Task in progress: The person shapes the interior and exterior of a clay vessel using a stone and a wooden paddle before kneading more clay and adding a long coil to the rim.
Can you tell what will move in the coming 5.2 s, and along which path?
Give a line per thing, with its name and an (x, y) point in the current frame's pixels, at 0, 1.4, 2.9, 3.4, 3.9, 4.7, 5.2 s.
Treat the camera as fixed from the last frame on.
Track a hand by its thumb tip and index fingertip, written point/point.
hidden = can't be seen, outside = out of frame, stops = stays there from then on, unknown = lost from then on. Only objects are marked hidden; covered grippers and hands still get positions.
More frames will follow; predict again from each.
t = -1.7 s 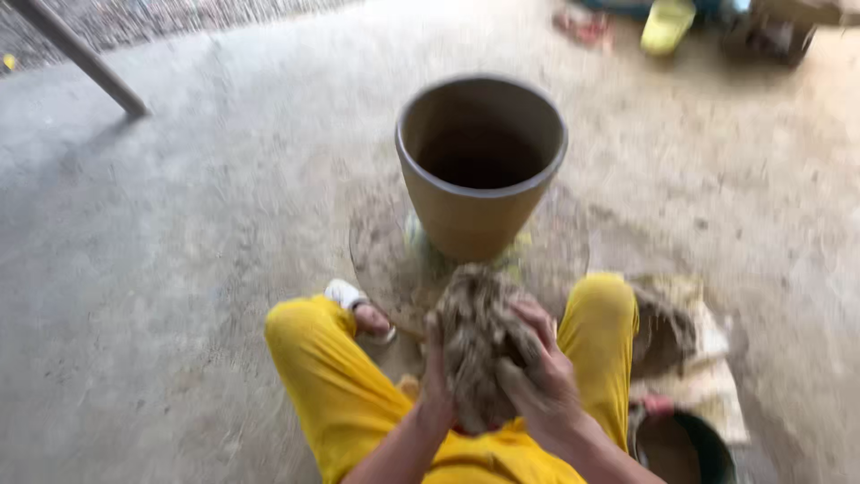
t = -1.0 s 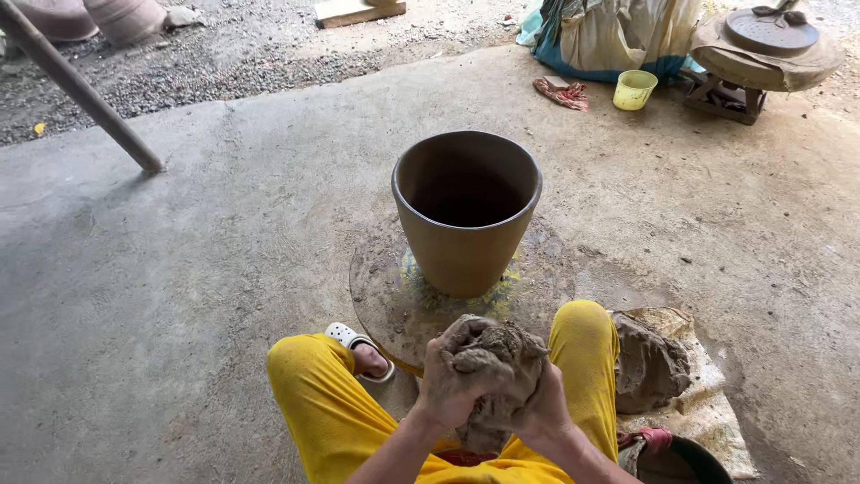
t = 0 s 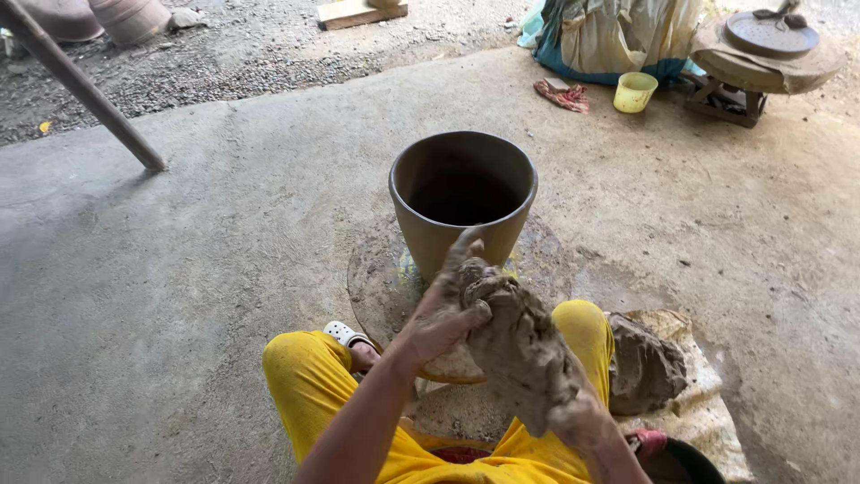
large piece of wet clay: (519, 347) (520, 321) (535, 319) (510, 307) (526, 278) (544, 253) (541, 228)
left hand: (489, 317)/(500, 285) (511, 356)/(505, 300) (529, 355)/(525, 287) (527, 351)/(519, 311) (545, 356)/(525, 277) (567, 352)/(538, 273) (552, 311)/(510, 223)
right hand: (530, 409)/(529, 341) (512, 399)/(567, 315) (523, 399)/(521, 320) (505, 420)/(540, 325) (503, 376)/(561, 316) (500, 359)/(536, 299) (503, 353)/(537, 271)

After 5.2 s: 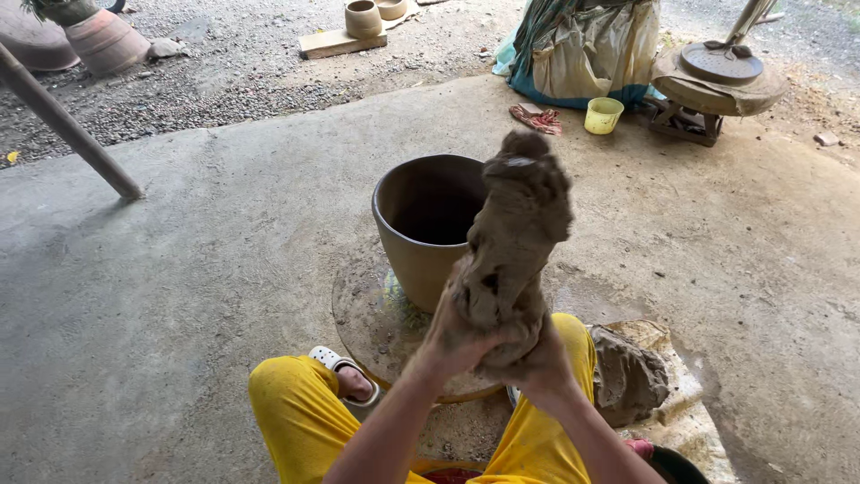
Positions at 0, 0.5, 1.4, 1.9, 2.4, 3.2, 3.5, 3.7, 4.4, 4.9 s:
large piece of wet clay: (515, 245) (489, 268) (507, 303) (516, 291) (546, 254) (565, 251) (550, 279) (547, 265) (588, 250) (556, 258)
left hand: (528, 323)/(486, 241) (499, 337)/(467, 296) (507, 384)/(482, 320) (525, 389)/(514, 340) (529, 388)/(497, 313) (529, 368)/(465, 268) (497, 398)/(491, 308) (499, 407)/(530, 358) (514, 365)/(452, 274) (464, 356)/(488, 301)
right hand: (483, 366)/(513, 287) (526, 363)/(558, 252) (499, 308)/(528, 194) (586, 234)/(562, 171) (520, 265)/(571, 206) (538, 263)/(595, 213) (564, 258)/(556, 217) (555, 256)/(547, 215) (564, 254)/(622, 207) (528, 283)/(562, 210)

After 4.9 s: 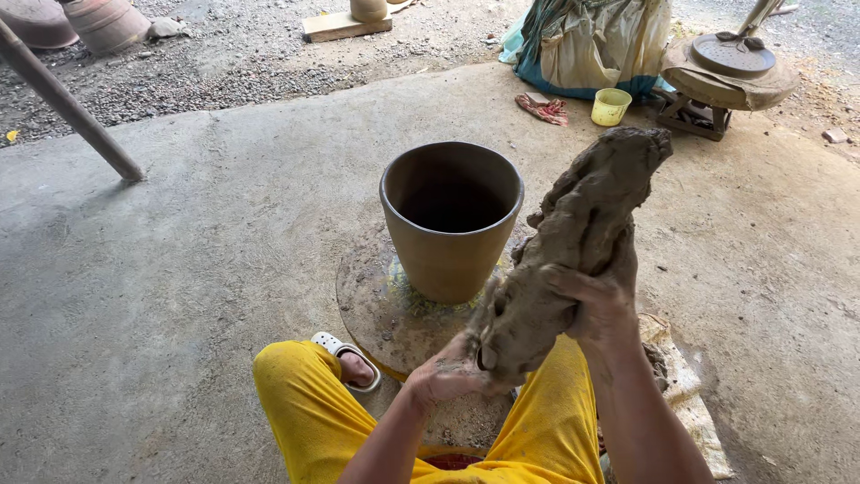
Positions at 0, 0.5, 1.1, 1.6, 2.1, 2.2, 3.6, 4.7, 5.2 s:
large piece of wet clay: (575, 249) (566, 237) (559, 266) (549, 278) (511, 287) (517, 287) (560, 259) (542, 263) (568, 250)
left hand: (480, 345)/(501, 291) (541, 350)/(466, 258) (531, 366)/(477, 262) (540, 357)/(504, 298) (538, 352)/(519, 307) (539, 350)/(515, 302) (531, 383)/(531, 318) (536, 366)/(518, 263) (522, 394)/(533, 310)
right hand: (548, 273)/(584, 199) (519, 275)/(584, 206) (532, 305)/(557, 223) (547, 301)/(570, 202) (522, 326)/(550, 204) (511, 319)/(543, 213) (579, 183)/(589, 122) (534, 234)/(540, 177) (563, 191)/(579, 138)

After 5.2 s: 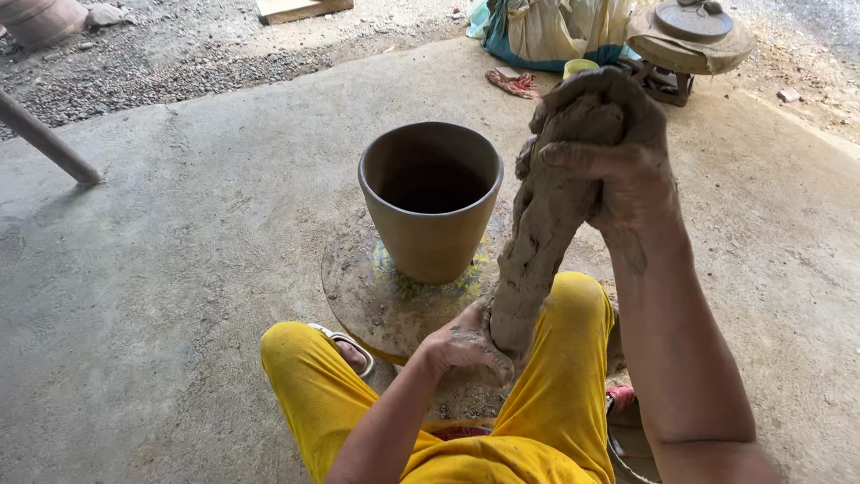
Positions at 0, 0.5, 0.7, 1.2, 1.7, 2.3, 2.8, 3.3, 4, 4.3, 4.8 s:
large piece of wet clay: (551, 222) (572, 196) (595, 167) (574, 169) (571, 183) (555, 184) (562, 181) (573, 167) (572, 155) (573, 141) (569, 134)
left hand: (514, 365)/(519, 284) (536, 362)/(523, 282) (530, 345)/(510, 266) (447, 256)/(451, 189) (429, 251)/(451, 195) (436, 250)/(425, 221) (417, 243)/(414, 216) (427, 260)/(439, 175) (438, 265)/(436, 236) (446, 258)/(439, 231) (465, 250)/(454, 212)
right hand: (544, 162)/(558, 107) (580, 111)/(600, 61) (620, 81)/(641, 36) (643, 103)/(657, 75) (637, 123)/(649, 101) (634, 117)/(642, 96) (642, 111)/(649, 92) (641, 101)/(648, 83) (642, 84)/(646, 67) (645, 71)/(648, 56) (641, 58)/(641, 45)

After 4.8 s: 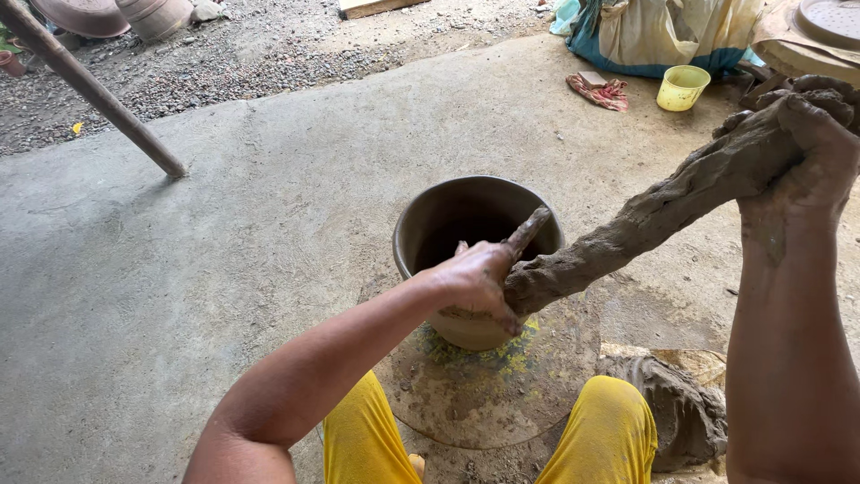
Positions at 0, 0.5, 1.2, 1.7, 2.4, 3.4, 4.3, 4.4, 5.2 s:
large piece of wet clay: (665, 208) (670, 191) (655, 189) (643, 209) (648, 265) (625, 297) stops
small scrap of clay: hidden hidden hidden hidden hidden (412, 317) (446, 360) (466, 368) (491, 367)
left hand: (512, 331)/(505, 277) (535, 331)/(512, 292) (567, 314)/(543, 276) (467, 252)/(451, 234) (413, 338)/(402, 322) (437, 309)/(424, 295) (448, 372)/(446, 362) (460, 376)/(463, 368) (477, 385)/(498, 371)
right hand: (790, 115)/(792, 95) (770, 101)/(786, 83) (754, 91)/(769, 75) (788, 96)/(797, 80) (813, 174)/(826, 158) (785, 253)/(809, 233) (794, 255)/(791, 247) stops

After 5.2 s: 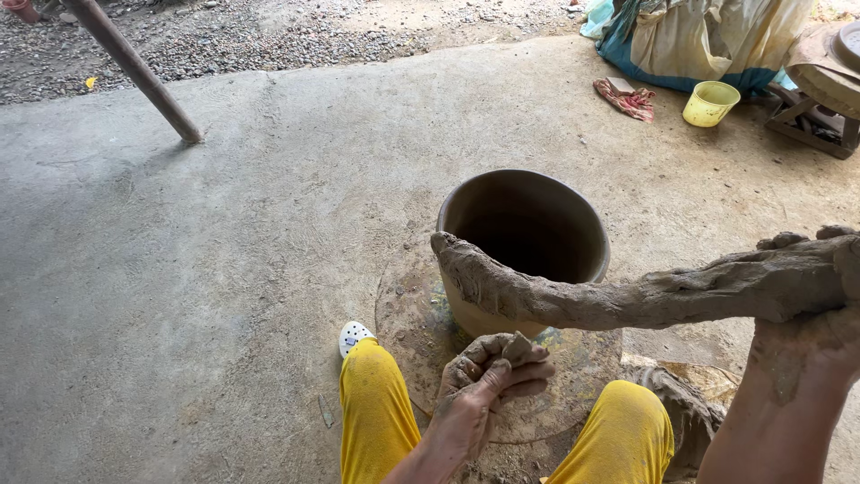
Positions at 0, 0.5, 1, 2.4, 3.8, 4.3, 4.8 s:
small scrap of clay: (517, 348) (509, 360) (516, 369) (515, 324) (519, 341) (513, 328) (501, 343)
left hand: (503, 365)/(524, 354) (503, 364)/(522, 369) (512, 374)/(519, 358) (515, 331)/(527, 319) (526, 350)/(535, 324) (511, 340)/(522, 318) (505, 349)/(523, 341)
right hand: (831, 264)/(829, 255) (834, 259)/(830, 253) (828, 259)/(826, 249) (823, 245)/(829, 242) (823, 247)/(841, 234) (822, 248)/(840, 233) (833, 247)/outside

